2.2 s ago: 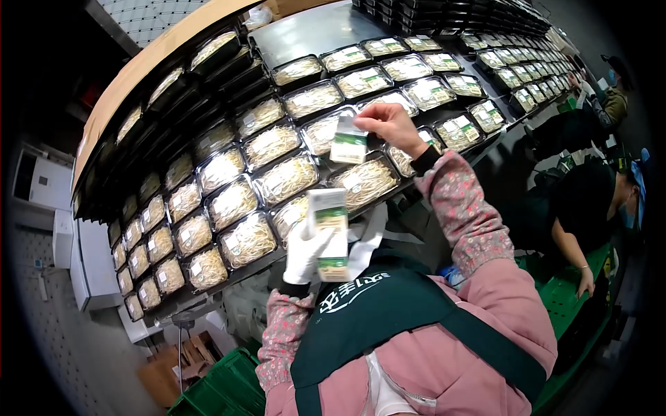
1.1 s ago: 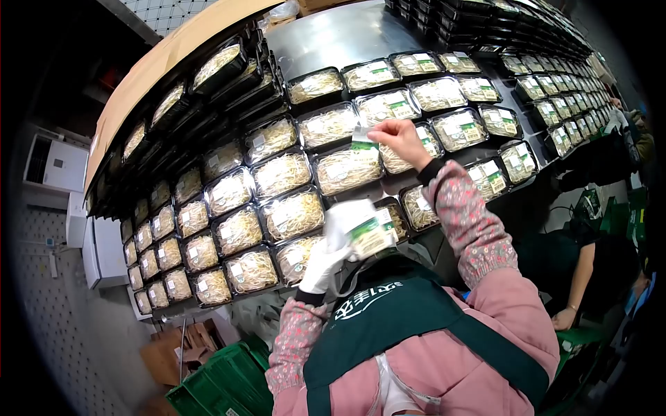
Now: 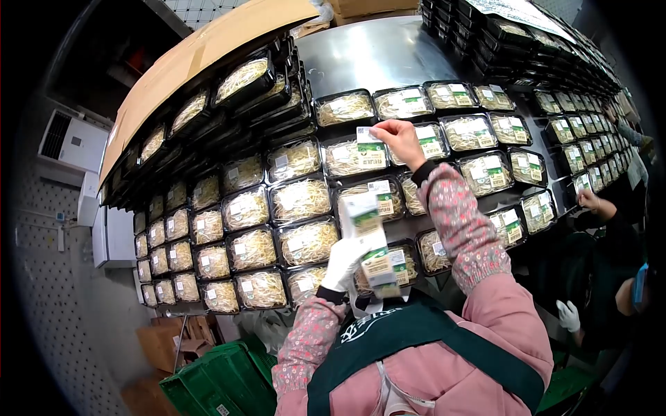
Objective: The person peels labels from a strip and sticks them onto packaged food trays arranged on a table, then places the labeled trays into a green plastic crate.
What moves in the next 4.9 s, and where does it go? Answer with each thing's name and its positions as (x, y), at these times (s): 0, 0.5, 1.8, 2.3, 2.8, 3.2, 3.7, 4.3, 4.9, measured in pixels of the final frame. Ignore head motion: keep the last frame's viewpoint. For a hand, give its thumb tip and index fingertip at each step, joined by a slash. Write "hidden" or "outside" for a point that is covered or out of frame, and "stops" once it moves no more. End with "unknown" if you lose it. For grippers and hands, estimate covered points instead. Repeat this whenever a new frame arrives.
strip of labels: (369, 237) (349, 223) (322, 222) (295, 242) (288, 248) (303, 265) (300, 292) (293, 281) (305, 292)
green and white label: hidden hidden (309, 192) (298, 154) (299, 158) stops
green and white label: hidden hidden hidden hidden hidden (291, 239) (298, 218) (304, 199) (307, 198)
left hand: (365, 243)/(364, 233) (344, 222)/(343, 216) (320, 212)/(313, 202) (303, 261)/(300, 249) (294, 266)/(293, 258) (291, 255)/(280, 238) (291, 270)/(293, 276) (303, 298)/(303, 283) (299, 278)/(283, 258)
right hand: (370, 136)/(368, 137) (356, 149)/(356, 126) (307, 181)/(306, 176) (295, 141)/(300, 139) (302, 163)/(299, 147) (279, 228)/(278, 221) (280, 223)/(290, 223) (299, 190)/(303, 187) (286, 264)/(283, 255)

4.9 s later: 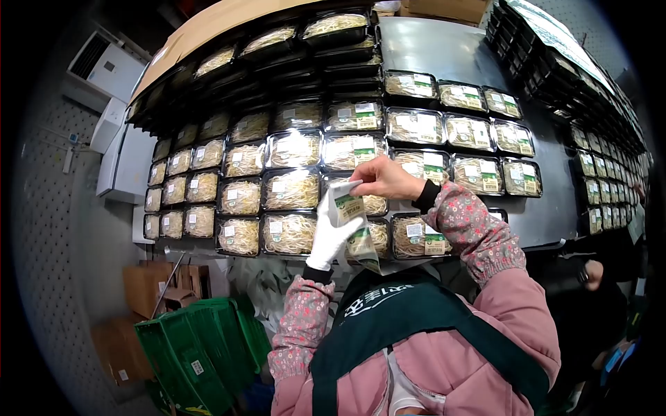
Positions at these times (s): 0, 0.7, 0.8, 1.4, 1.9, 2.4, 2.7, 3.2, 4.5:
strip of labels: (356, 234) (330, 250) (334, 247) (363, 282) (208, 331) (292, 297) (295, 284) (271, 286) (274, 260)
green and white label: (349, 203) (369, 193) stops
green and white label: hidden hidden hidden hidden hidden hidden hidden (270, 282) (304, 235)
left hand: (356, 217)/(341, 195) (337, 268)/(338, 258) (340, 266)/(341, 254) (364, 292)/(366, 273) (152, 349)/(154, 352) (294, 316)/(294, 303) (301, 291)/(280, 258) (263, 270)/(266, 268) (275, 256)/(276, 237)
right hand: (352, 195)/(348, 187) (374, 193)/(377, 175) (372, 191)/(380, 160) (366, 228)/(366, 224) (371, 244)/(373, 225) (293, 292)/(287, 270) (299, 282)/(299, 277) (268, 275)/(272, 269) (269, 212)/(272, 209)

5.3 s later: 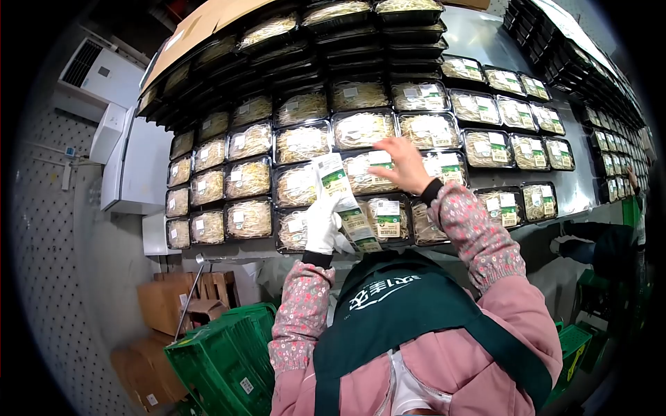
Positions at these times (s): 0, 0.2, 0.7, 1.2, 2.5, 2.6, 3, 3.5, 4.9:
strip of labels: (343, 203) (357, 208) (316, 199) (356, 178) (300, 197) (287, 201) (235, 242) (238, 279) (281, 256)
green and white label: hidden hidden hidden (352, 167) (371, 90) stops
left hand: (339, 197)/(339, 192) (341, 190)/(346, 189) (312, 200)/(315, 194) (356, 177)/(357, 173) (297, 202)/(299, 197) (287, 205)/(291, 198) (217, 252)/(209, 243) (233, 269)/(236, 263) (272, 257)/(272, 238)
right hand: (374, 174)/(376, 149) (362, 205)/(361, 197) (380, 114)/(379, 113) (363, 136)/(357, 116) (345, 111)/(342, 96) (316, 158)/(303, 125) (247, 250)/(230, 216) (230, 281)/(226, 265) (278, 238)/(280, 223)

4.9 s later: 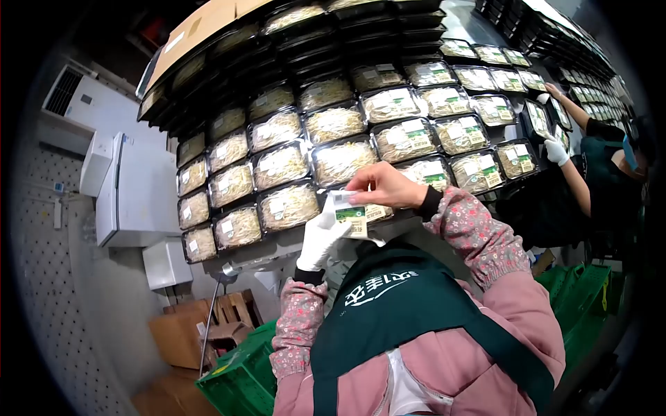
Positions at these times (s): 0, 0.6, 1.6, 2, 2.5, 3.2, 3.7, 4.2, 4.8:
strip of labels: (352, 224) (304, 231) (364, 196) (352, 186) (329, 167) (358, 137) (316, 141) (324, 137) (296, 199)
green and white label: (351, 213) (358, 152) stops
green and white label: hidden hidden hidden (337, 168) (345, 121) stops
left hand: (345, 225)/(337, 208) (313, 232)/(311, 222) (369, 189)/(364, 180) (353, 169)/(346, 162) (337, 173)/(334, 167) (354, 148)/(352, 145) (316, 150)/(314, 147) (309, 156)/(305, 153) (254, 198)/(256, 187)
right hand: (355, 197)/(352, 183) (358, 140)/(357, 136) (353, 91)/(352, 91) (333, 151)/(333, 149) (345, 112)/(347, 104) (335, 72)/(336, 74) (320, 86)/(324, 69) (271, 90)/(274, 93) (262, 115)/(258, 99)

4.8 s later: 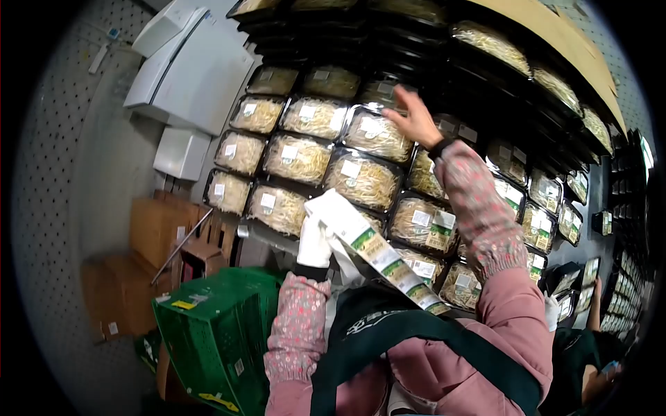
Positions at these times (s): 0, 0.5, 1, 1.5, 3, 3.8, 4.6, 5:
strip of labels: (364, 241) (391, 252) (385, 262) (300, 251) (217, 298) (318, 292) (301, 259) (328, 255)
green and white label: hidden (369, 222) (383, 242) (394, 139) stops
green and white label: hidden hidden hidden hidden (378, 255) hidden (360, 237) (360, 237)
green and white label: hidden hidden hidden hidden hidden (322, 280) (376, 184) (379, 183)
left hand: (322, 209)/(330, 195) (345, 224)/(317, 189) (382, 228)/(378, 209) (307, 261)/(302, 239) (127, 301)/(126, 295) (320, 312)/(319, 277) (307, 284)/(308, 269) (323, 271)/(326, 254)
right hand: (386, 120)/(391, 94) (370, 213)/(373, 214) (381, 221)/(381, 216) (399, 133)/(402, 120) (386, 253)/(392, 243) (322, 301)/(320, 288) (381, 187)/(387, 176) (336, 230)/(336, 204)

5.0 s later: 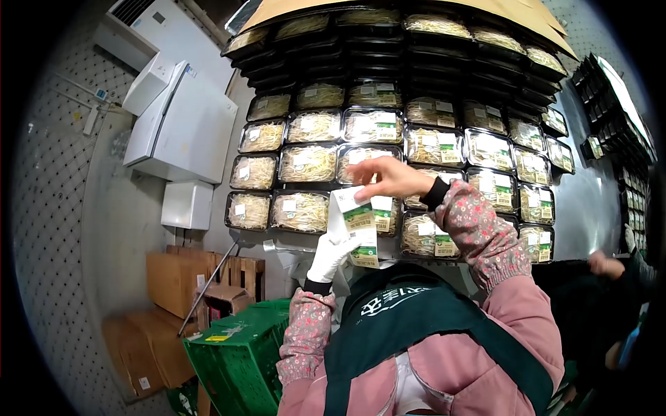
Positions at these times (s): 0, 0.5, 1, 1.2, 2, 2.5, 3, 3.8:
strip of labels: (357, 226) (331, 239) (212, 243) (262, 232) (269, 216) (297, 202) (298, 181) (314, 182)
green and white label: (356, 210) (330, 174) (309, 211) (310, 213) (310, 213) hidden hidden hidden
green and white label: hidden hidden hidden hidden hidden (282, 179) (313, 121) (308, 110)
left hand: (356, 241)/(354, 227) (321, 255)/(329, 247) (217, 256)/(223, 246) (260, 249)/(266, 238) (276, 232)/(281, 223) (295, 202)/(298, 188) (292, 195)/(297, 189) (301, 150)/(297, 138)
right hand: (360, 191)/(354, 174) (331, 165)/(330, 163) (309, 212)/(314, 187) (283, 209)/(288, 177) (315, 146)/(319, 148) (287, 168)/(289, 158) (319, 111)/(321, 111) (297, 140)/(299, 138)

